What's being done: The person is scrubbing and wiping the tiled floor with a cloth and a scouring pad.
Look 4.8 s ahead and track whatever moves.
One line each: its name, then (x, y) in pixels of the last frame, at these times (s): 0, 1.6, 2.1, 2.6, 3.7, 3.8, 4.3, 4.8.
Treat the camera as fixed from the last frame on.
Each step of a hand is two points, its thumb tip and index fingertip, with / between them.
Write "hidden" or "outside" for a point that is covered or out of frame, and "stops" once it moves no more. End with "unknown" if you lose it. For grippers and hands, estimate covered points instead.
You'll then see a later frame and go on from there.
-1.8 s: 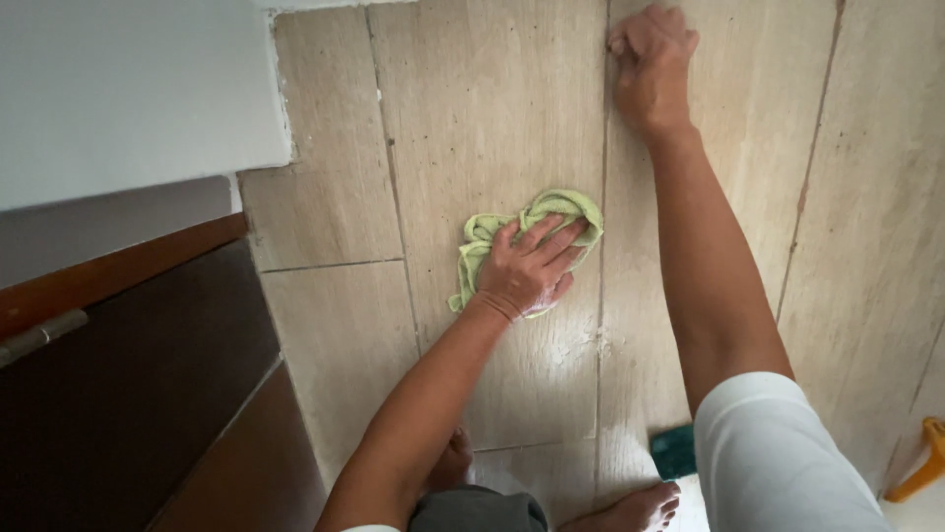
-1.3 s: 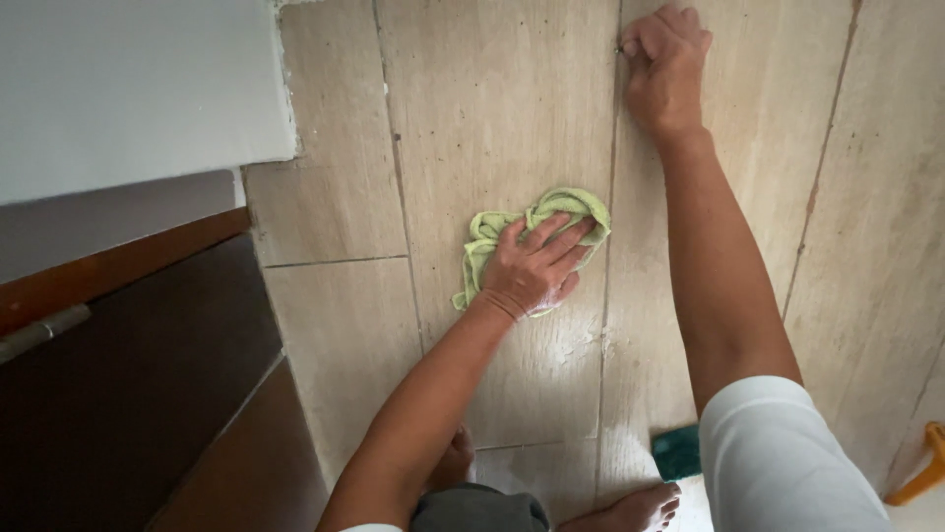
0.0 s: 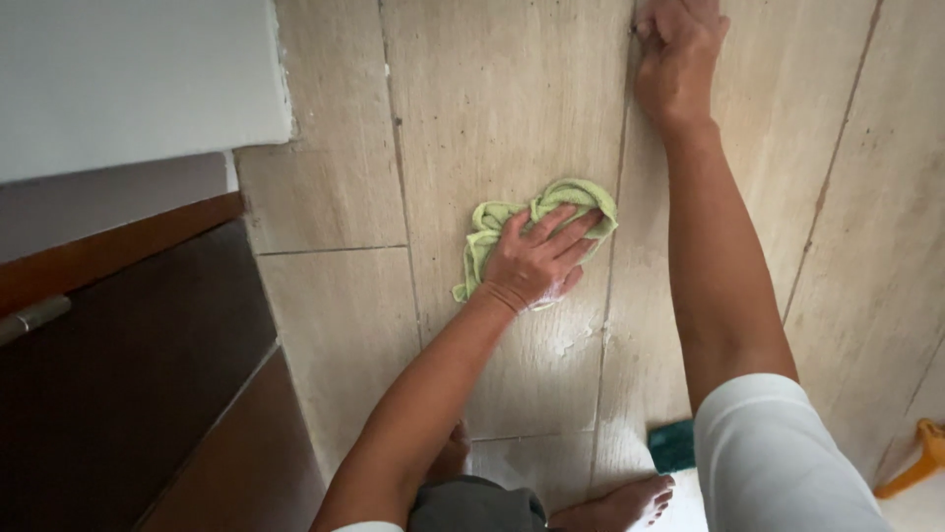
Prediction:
light green cloth: (537, 233) (558, 367) (507, 100) (424, 267) (429, 263) stops
small dark scraper blade: (635, 28) hidden hidden hidden outside stops
left hand: (576, 267)/(593, 239) (584, 409)/(615, 393) (561, 100)/(579, 40) (456, 250)/(449, 214) (476, 247)/(466, 205) stops

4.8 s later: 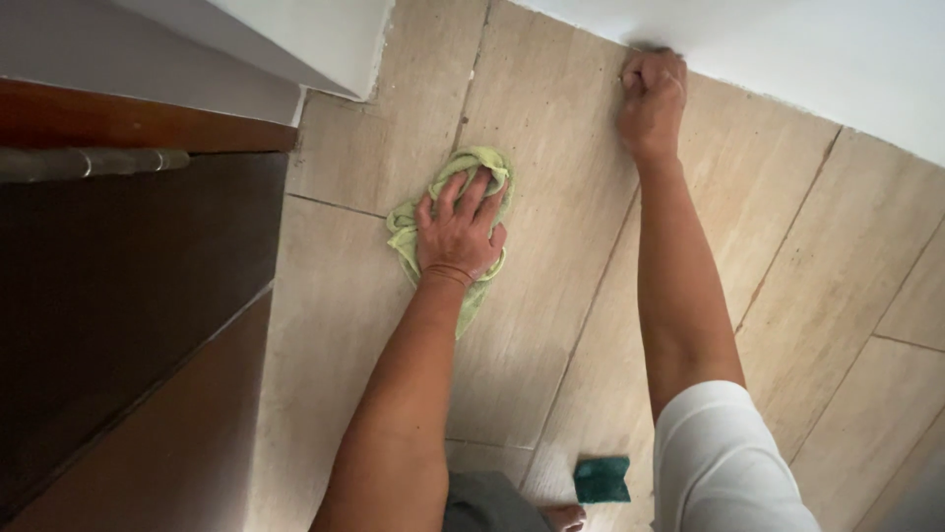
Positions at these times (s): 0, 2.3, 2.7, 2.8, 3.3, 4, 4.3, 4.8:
light green cloth: (453, 222) hidden hidden (540, 35) (446, 176) (461, 207) (447, 257) (442, 253)
small dark scraper blade: (647, 52) hidden hidden (693, 427) (632, 429) (606, 309) (544, 93) (525, 66)

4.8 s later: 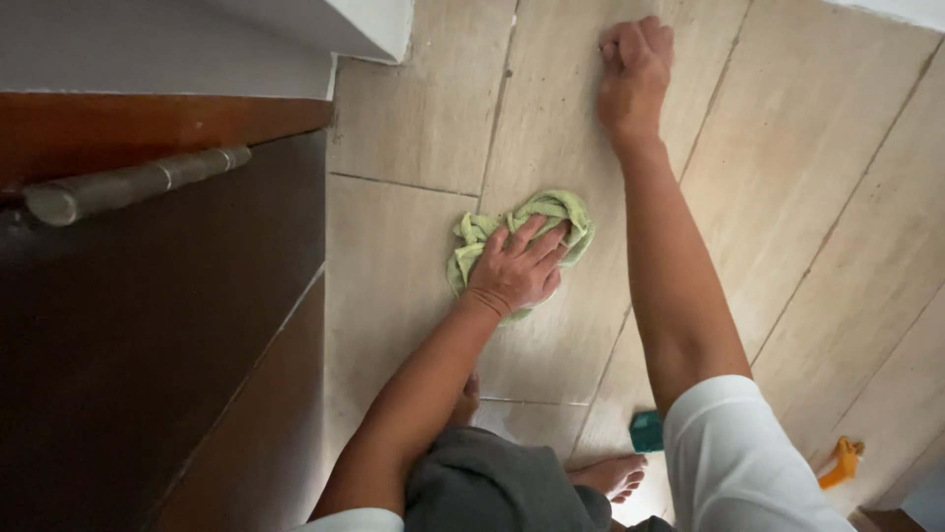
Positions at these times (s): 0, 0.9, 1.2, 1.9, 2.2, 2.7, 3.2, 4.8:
small dark scraper blade: (604, 46) (605, 47) (589, 63) (548, 73) (549, 69) (551, 73) hidden (711, 299)
right hand: (614, 47)/(611, 47) (618, 46)/(619, 44) (602, 63)/(601, 56) (560, 77)/(557, 74) (563, 73)/(559, 72) (562, 76)/(558, 75) (601, 90)/(597, 82) (713, 297)/(715, 301)

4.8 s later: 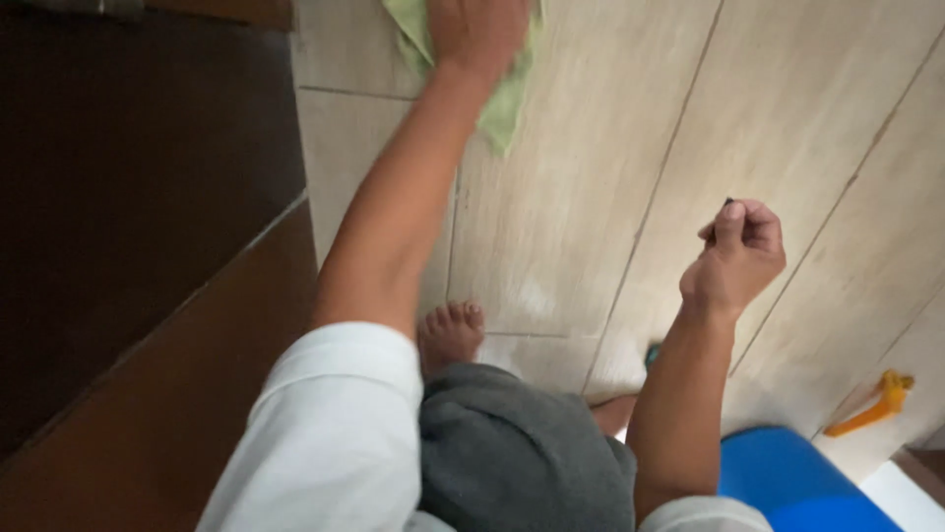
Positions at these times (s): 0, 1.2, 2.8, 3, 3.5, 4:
light green cloth: hidden (380, 238) hidden (387, 208) (374, 214) (378, 212)
small dark scraper blade: (728, 205) (468, 183) (579, 168) (521, 194) (462, 206) (469, 205)
right hand: (730, 202)/(732, 208) (471, 191)/(468, 186) (580, 170)/(581, 177) (531, 190)/(533, 193) (469, 204)/(468, 203) (473, 203)/(474, 201)

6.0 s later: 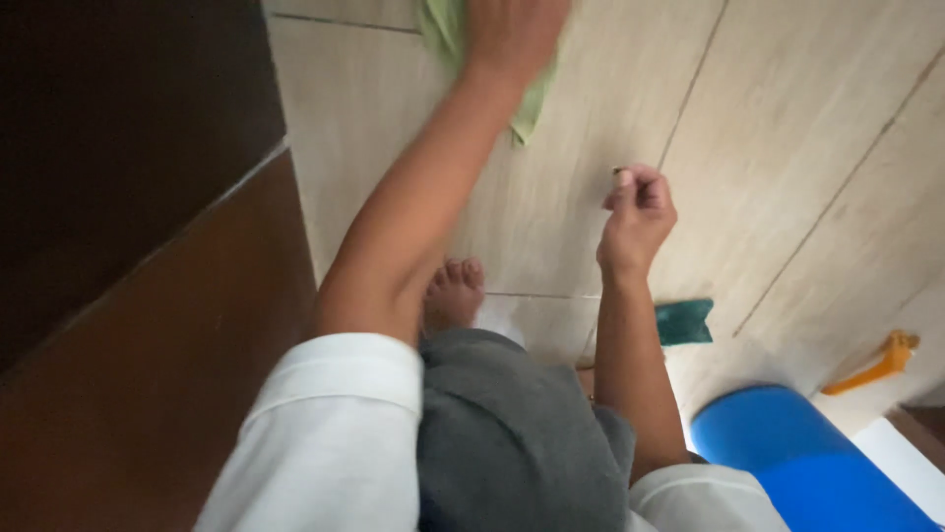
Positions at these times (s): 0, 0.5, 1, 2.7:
small dark scraper blade: (619, 174) (513, 172) (505, 175) (505, 164)
right hand: (624, 177)/(624, 177) (519, 173)/(521, 167) (510, 172)/(511, 168) (511, 165)/(508, 161)

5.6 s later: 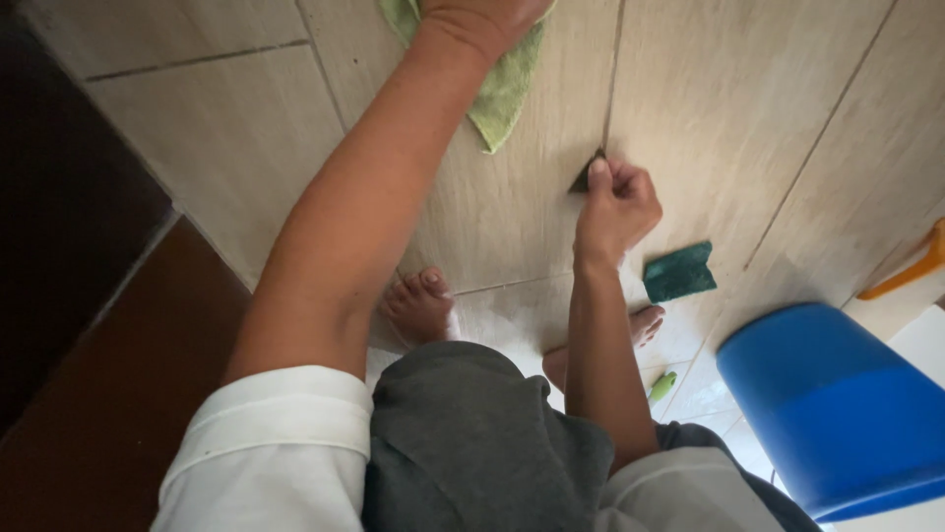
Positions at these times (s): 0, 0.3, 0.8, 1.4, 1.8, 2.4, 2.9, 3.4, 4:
light green cloth: hidden hidden (528, 82) (625, 108) (666, 241) (661, 206) (650, 208) (658, 205) (697, 236)
small dark scraper blade: (588, 173) (689, 166) (923, 386) (753, 302) (758, 297) (748, 288) (733, 284) hidden hidden
right hand: (599, 160)/(602, 166) (705, 154)/(708, 160) (940, 395)/(932, 392) (752, 307)/(754, 306) (762, 299)/(767, 297) (749, 294)/(754, 289) (741, 285)/(740, 283) (721, 284)/(723, 283) (744, 319)/(746, 321)

